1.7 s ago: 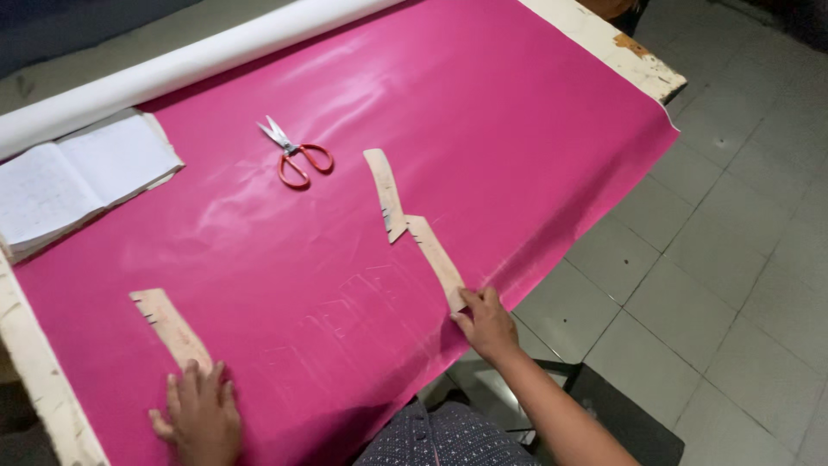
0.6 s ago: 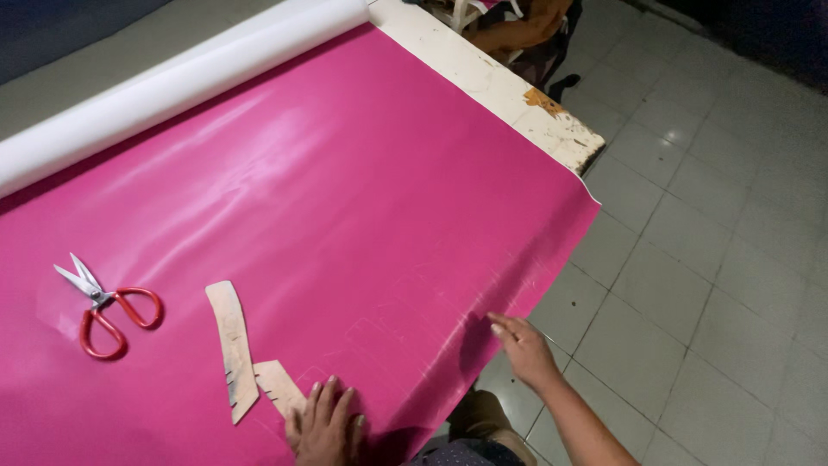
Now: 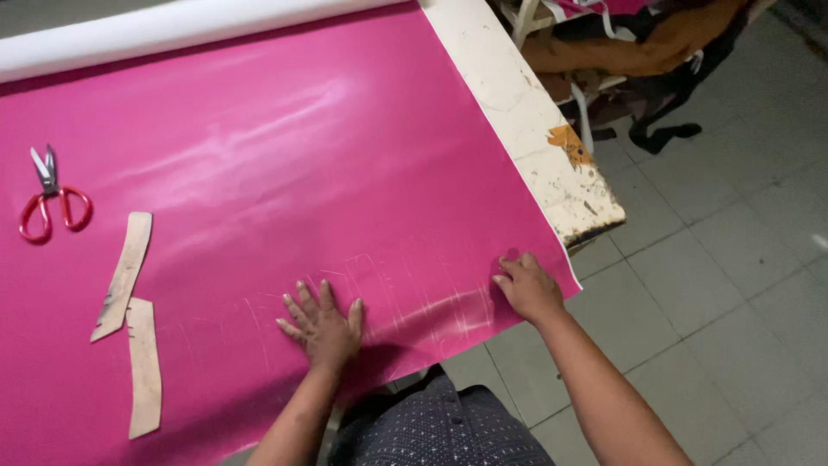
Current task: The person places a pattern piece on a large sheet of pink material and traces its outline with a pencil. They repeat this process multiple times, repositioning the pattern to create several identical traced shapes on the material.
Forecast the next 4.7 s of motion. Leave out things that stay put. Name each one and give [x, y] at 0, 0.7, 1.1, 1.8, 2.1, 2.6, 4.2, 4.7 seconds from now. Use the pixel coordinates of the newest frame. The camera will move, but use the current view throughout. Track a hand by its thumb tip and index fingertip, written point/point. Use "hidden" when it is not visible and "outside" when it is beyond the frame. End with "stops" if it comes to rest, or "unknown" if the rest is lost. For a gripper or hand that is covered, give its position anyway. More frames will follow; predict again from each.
left hand: [356, 304]/[322, 282] [345, 310]/[306, 296] [346, 307]/[317, 295] [457, 382]/[429, 360] [466, 364]/[451, 331] [513, 345]/[500, 310] [38, 439]/[2, 434] outside
right hand: [497, 278]/[503, 261] [523, 232]/[519, 215] [520, 230]/[512, 214] [514, 224]/[507, 215] [515, 223]/[508, 212] [512, 223]/[506, 212] [267, 228]/[268, 218] outside

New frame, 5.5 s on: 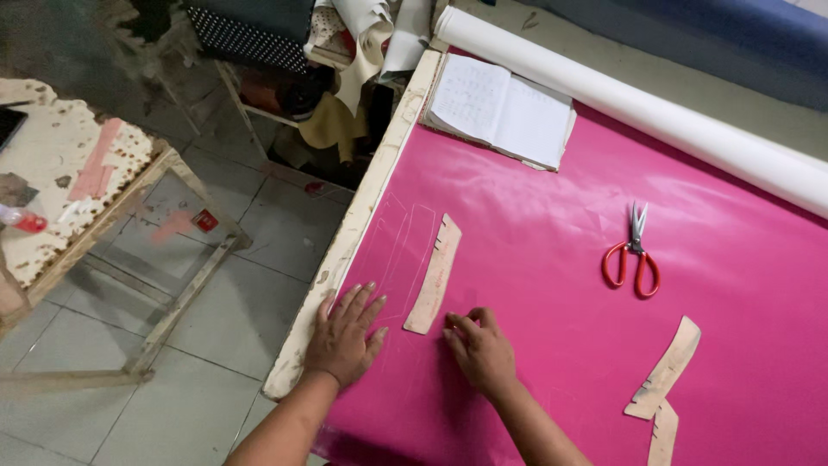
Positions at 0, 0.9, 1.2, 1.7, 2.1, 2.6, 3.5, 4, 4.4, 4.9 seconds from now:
beige notched cardboard pattern piece: [435, 276] [484, 294] [486, 286] [474, 287] stops
left hand: [382, 331]/[381, 295] [389, 337]/[387, 302] [388, 337]/[385, 299] [384, 338]/[381, 302] [430, 331]/[436, 289] [443, 334]/[457, 286] stops
right hand: [445, 330]/[450, 311] [483, 310]/[501, 307] [519, 300]/[520, 292] [491, 283]/[504, 273] [473, 337]/[493, 300] [466, 340]/[479, 302] stops

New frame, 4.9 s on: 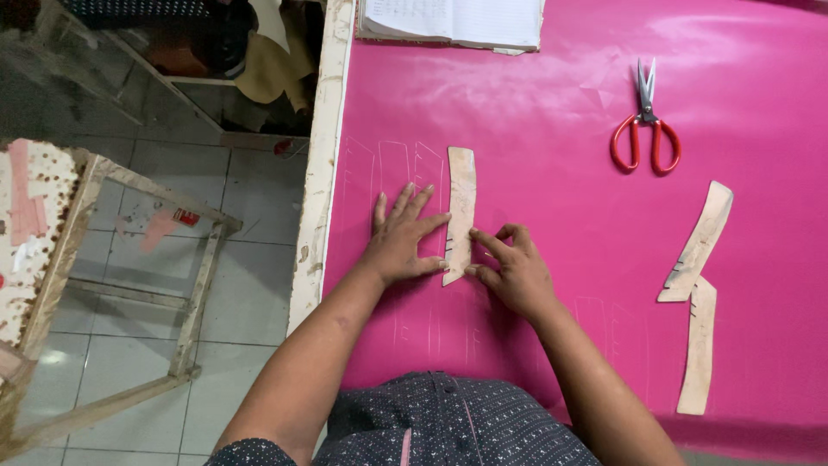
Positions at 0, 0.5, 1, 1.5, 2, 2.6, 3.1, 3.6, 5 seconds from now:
left hand: [445, 270]/[448, 215] [446, 270]/[448, 215] [445, 270]/[448, 215] [446, 270]/[448, 215] [445, 271]/[448, 216] [457, 256]/[458, 241] [479, 281]/[477, 263] [476, 276]/[474, 258] [456, 253]/[464, 218]
right hand: [470, 271]/[475, 230] [472, 271]/[475, 232] [471, 271]/[475, 231] [472, 272]/[475, 232] [472, 271]/[474, 232] [481, 250]/[479, 223] [442, 218]/[451, 216] [440, 210]/[450, 210] [483, 157]/[488, 154]

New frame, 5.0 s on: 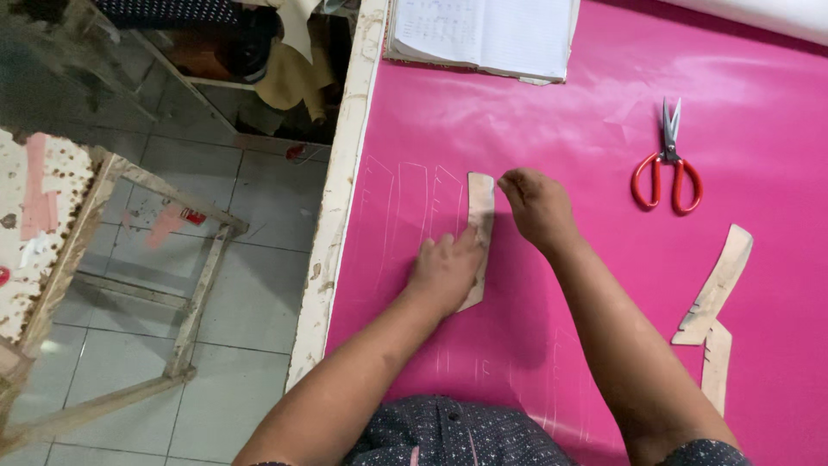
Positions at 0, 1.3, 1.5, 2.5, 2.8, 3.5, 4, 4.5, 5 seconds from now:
beige notched cardboard pattern piece: [480, 239] [480, 241] [480, 241] [479, 240] [480, 239] [480, 239] [476, 240] [505, 271] [509, 256]
left hand: [468, 278]/[478, 243] [472, 284]/[476, 243] [472, 284]/[476, 243] [468, 262]/[477, 246] [459, 250]/[477, 245] [459, 250]/[477, 246] [463, 271]/[468, 217] [471, 279]/[471, 229] [493, 286]/[498, 232]
right hand: [502, 185]/[506, 182] [469, 321]/[472, 314] [469, 322]/[472, 316] [478, 277]/[484, 273] [478, 275]/[482, 269] [473, 262]/[478, 257] [487, 256]/[483, 254] [548, 268]/[550, 243] [522, 297]/[521, 266]

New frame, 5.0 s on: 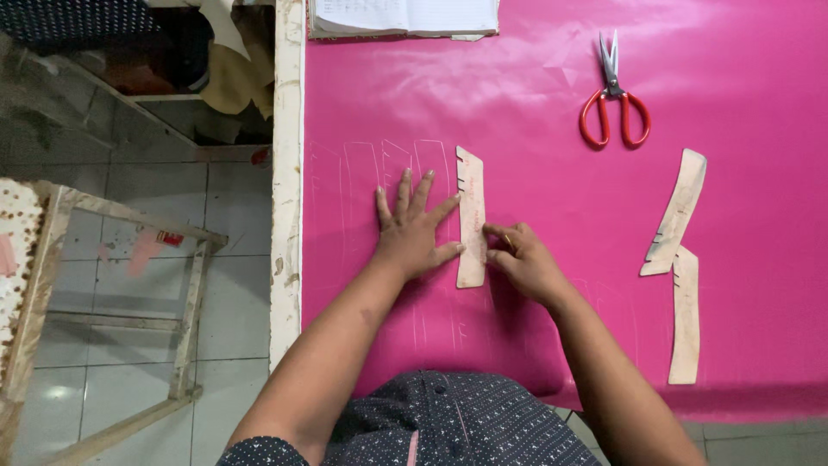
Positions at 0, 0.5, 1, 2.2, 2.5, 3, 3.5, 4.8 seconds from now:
left hand: [461, 250]/[457, 196] [460, 244]/[456, 186] [461, 250]/[454, 191] [458, 270]/[461, 216] [459, 270]/[462, 216] [453, 268]/[466, 233] [487, 265]/[475, 246] [478, 261]/[473, 252]
right hand: [491, 256]/[486, 226] [488, 256]/[487, 217] [487, 258]/[488, 221] [488, 259]/[489, 221] [488, 259]/[487, 220] [498, 224]/[492, 216] [453, 213]/[462, 213] [462, 160]/[469, 158]

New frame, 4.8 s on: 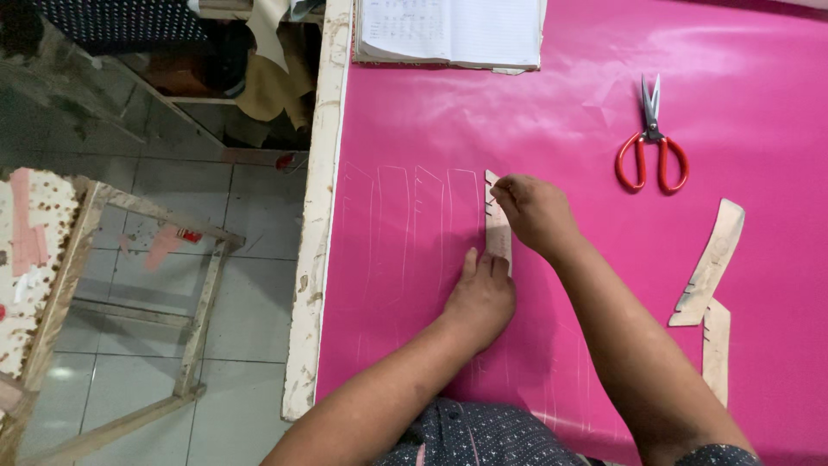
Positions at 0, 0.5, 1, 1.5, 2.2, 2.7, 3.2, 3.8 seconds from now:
left hand: [501, 294]/[497, 283] [502, 292]/[499, 281] [500, 294]/[496, 282] [496, 287]/[503, 258] [494, 300]/[498, 258] [489, 278]/[498, 258] [478, 263]/[497, 258] [402, 299]/[403, 269]
right hand: [494, 192]/[500, 190] [497, 176]/[503, 175] [497, 163]/[502, 161] [525, 189]/[528, 185] [525, 323]/[526, 318] [503, 325]/[503, 317] [497, 285]/[500, 277] [555, 338]/[559, 318]

